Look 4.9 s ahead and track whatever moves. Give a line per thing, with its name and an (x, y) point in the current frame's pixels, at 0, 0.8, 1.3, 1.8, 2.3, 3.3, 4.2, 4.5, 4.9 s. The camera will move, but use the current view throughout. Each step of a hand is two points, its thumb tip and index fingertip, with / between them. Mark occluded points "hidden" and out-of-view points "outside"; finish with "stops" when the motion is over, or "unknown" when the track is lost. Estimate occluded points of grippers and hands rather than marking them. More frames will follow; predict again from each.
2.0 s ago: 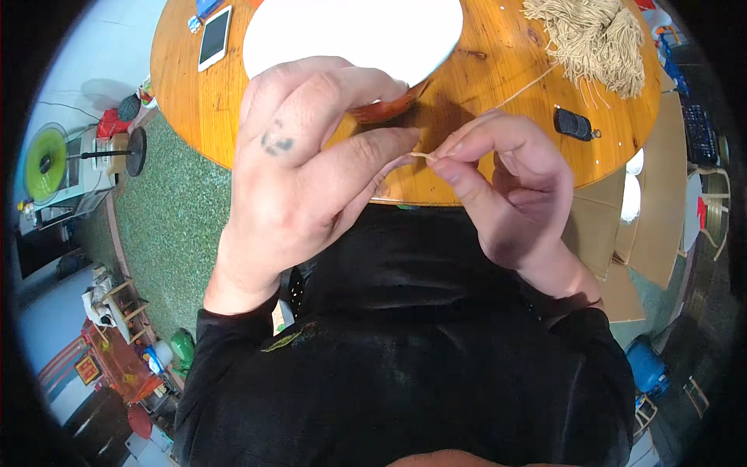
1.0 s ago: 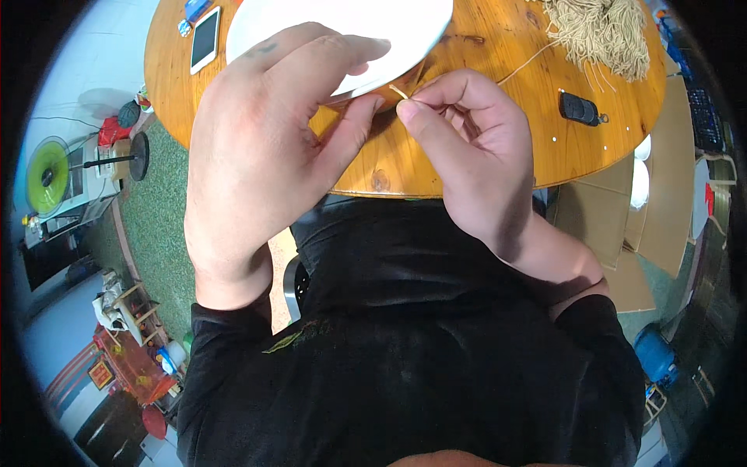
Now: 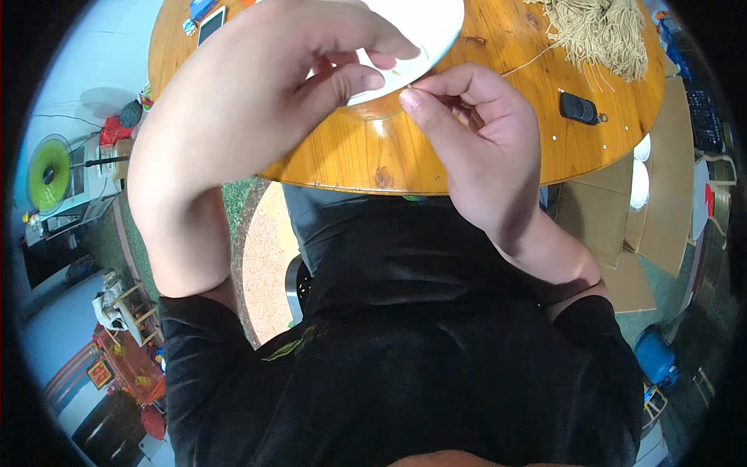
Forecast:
orange paper bucket with white interior: (373, 41) (372, 32) (368, 22) (368, 20) (375, 12) (372, 19) (365, 29) stops
strand of beige twine: (504, 75) (524, 82) (490, 124) (493, 68) (454, 58) (444, 31) (444, 48) (440, 41) (440, 60)
left hand: (356, 63)/(397, 48) (391, 60)/(401, 52) (424, 89)/(433, 84) (414, 96)/(426, 77) (418, 88)/(427, 61) (420, 50)/(419, 48) (424, 69)/(434, 25) (413, 79)/(421, 65) (411, 72)/(416, 61)
right hand: (406, 101)/(408, 99) (426, 120)/(431, 106) (457, 129)/(461, 122) (494, 80)/(490, 68) (499, 69)/(490, 40) (440, 82)/(447, 65) (458, 69)/(446, 71) (454, 75)/(439, 77) (458, 64)/(455, 30)

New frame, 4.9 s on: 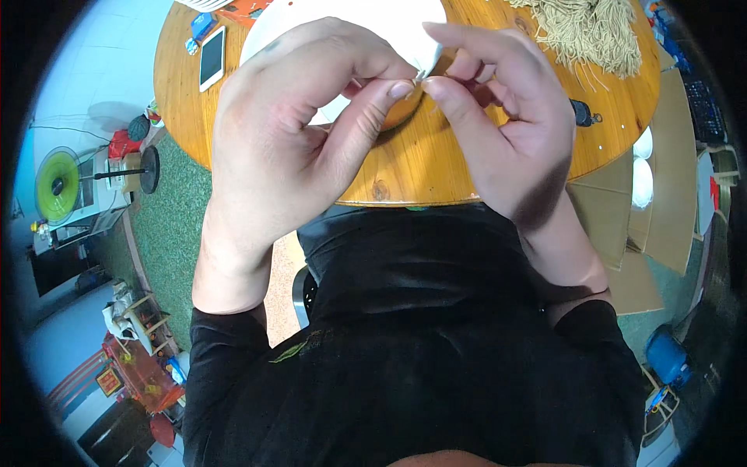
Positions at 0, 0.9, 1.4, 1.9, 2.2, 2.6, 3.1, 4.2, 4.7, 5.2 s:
orange paper bucket with white interior: (348, 49) (352, 51) (361, 45) (348, 58) (353, 58) (355, 65) (360, 57) (371, 60) (372, 58) (363, 58)
strand of beige twine: (420, 77) (410, 97) (417, 102) (405, 88) (455, 93) (459, 91) (450, 84) (450, 97) (446, 81) (428, 68)
left hand: (393, 91)/(396, 80) (364, 93)/(364, 86) (368, 138)/(377, 135) (375, 159)/(378, 156) (383, 149)/(381, 144) (393, 160)/(393, 136) (416, 100)/(419, 68) (411, 98)/(402, 50) (398, 86)/(374, 40) (397, 87)/(364, 24)
right hand: (439, 79)/(433, 45) (424, 103)/(421, 83) (447, 89)/(441, 79) (436, 78)/(478, 63) (418, 152)/(434, 129) (417, 142)/(421, 137) (414, 132)/(428, 127) (411, 152)/(411, 151) (416, 154)/(423, 148) (437, 108)/(428, 90)

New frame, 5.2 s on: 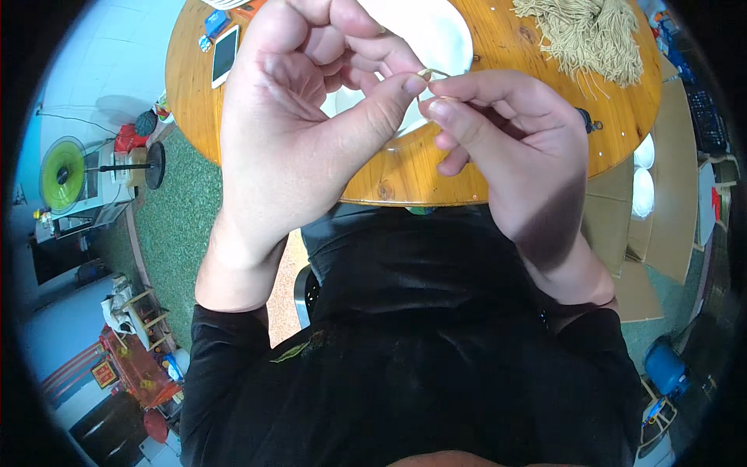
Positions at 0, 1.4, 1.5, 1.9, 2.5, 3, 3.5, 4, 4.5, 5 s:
orange paper bucket with white interior: (376, 61) (383, 79) (386, 68) (389, 52) (377, 62) (378, 56) (381, 56) (383, 69) (385, 68) (390, 63)
strand of beige twine: (434, 72) (464, 71) (469, 73) (463, 73) (464, 72) (467, 81) (470, 88) (484, 127) (482, 127) (500, 117)
left hand: (406, 89)/(378, 30) (416, 109)/(429, 65) (419, 111)/(438, 81) (403, 89)/(420, 83) (428, 107)/(422, 91) (460, 102)/(443, 49) (431, 111)/(418, 66) (433, 111)/(429, 64) (421, 118)/(430, 69) (409, 109)/(422, 98)
right hand: (442, 110)/(434, 93) (456, 105)/(438, 102) (458, 104)/(440, 104) (454, 98)/(436, 90) (452, 97)/(436, 86) (463, 109)/(444, 98) (468, 111)/(457, 98) (453, 139)/(453, 130) (451, 142)/(453, 134) (470, 147)/(485, 135)

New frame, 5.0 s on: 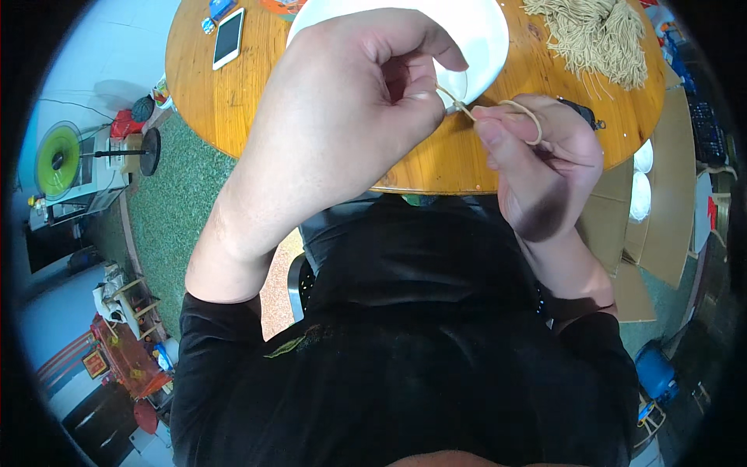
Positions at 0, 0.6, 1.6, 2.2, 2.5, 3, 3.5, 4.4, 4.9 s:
orange paper bucket with white interior: (403, 47) (422, 43) (403, 53) (389, 41) stops
strand of beige twine: (514, 105) (516, 131) (438, 138) (395, 142) (414, 127) (439, 108) (491, 116) (451, 217) (455, 94)
left hand: (421, 91)/(435, 81) (431, 140)/(443, 128) (360, 131)/(353, 132) (292, 77)/(292, 64) (274, 128)/(208, 96) (496, 229)/(508, 139) (475, 199)/(466, 141) (439, 226)/(421, 197) (505, 203)/(533, 180)
right hand: (481, 133)/(498, 121) (473, 160)/(488, 146) (486, 126)/(498, 108) (487, 141)/(491, 131) (504, 162)/(501, 156) (558, 156)/(545, 146) (553, 101)/(536, 86) (465, 217)/(464, 200) unknown

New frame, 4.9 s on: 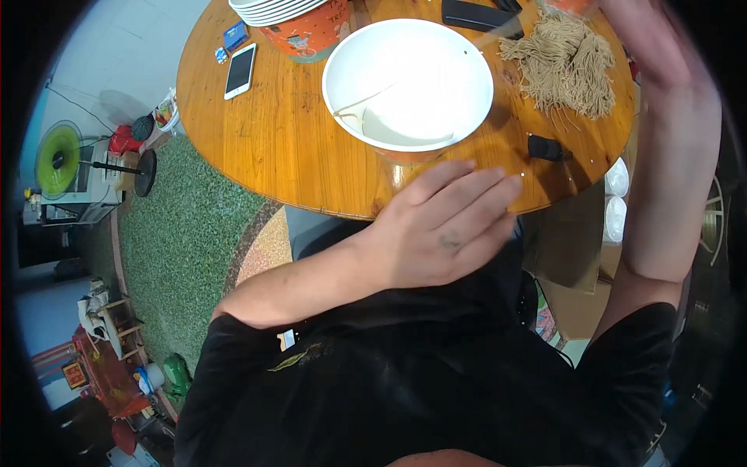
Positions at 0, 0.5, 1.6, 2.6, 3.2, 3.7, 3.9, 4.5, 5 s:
orange paper bucket with white interior: (407, 86) (372, 82) (384, 81) (384, 86) (393, 84) (410, 90) (413, 90) (415, 88) (418, 86)
strand of beige twine: (437, 136) (434, 52) (462, 87) (463, 86) (468, 90) (467, 93) (483, 99) (483, 119) (494, 114)
left hand: (481, 227)/(502, 203) (407, 152)/(391, 124) (408, 143)/(431, 98) (416, 112)/(421, 104) (429, 106)/(428, 102) (436, 109)/(444, 81) (447, 154)/(473, 119) (439, 147)/(461, 133) (441, 134)/(462, 122)

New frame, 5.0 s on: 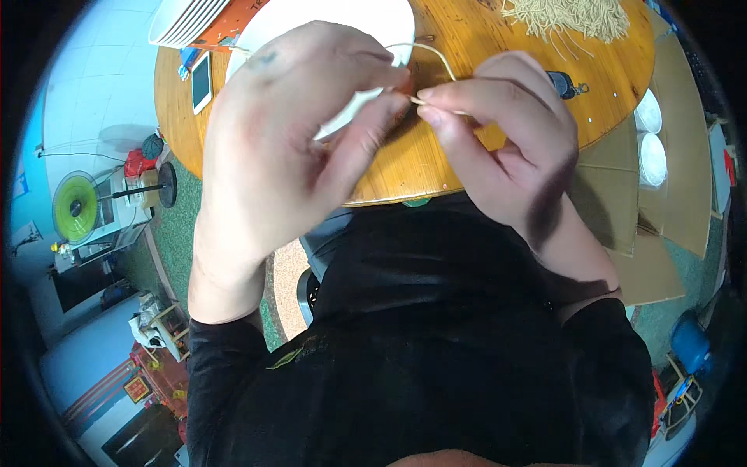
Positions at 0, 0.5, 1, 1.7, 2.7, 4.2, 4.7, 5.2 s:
orange paper bucket with white interior: (324, 53) (333, 55) (337, 56) (326, 68) (344, 63) (323, 81) (325, 84) (335, 85)
strand of beige twine: (439, 54) (424, 49) (425, 42) (417, 44) (418, 34) (387, 56) (394, 57) (407, 61)
left hand: (368, 103)/(388, 79) (358, 85)/(373, 59) (372, 78)/(385, 56) (376, 86)/(366, 92) (380, 45)/(387, 14) (355, 47)/(371, 52) (349, 40)/(366, 47) (352, 40)/(366, 48)
right hand: (435, 109)/(432, 96) (428, 86)/(425, 76) (414, 81)/(424, 74) (427, 83)/(438, 60) (433, 52)/(423, 31) (406, 66)/(411, 51) (416, 56)/(429, 45) (432, 68)/(427, 61)

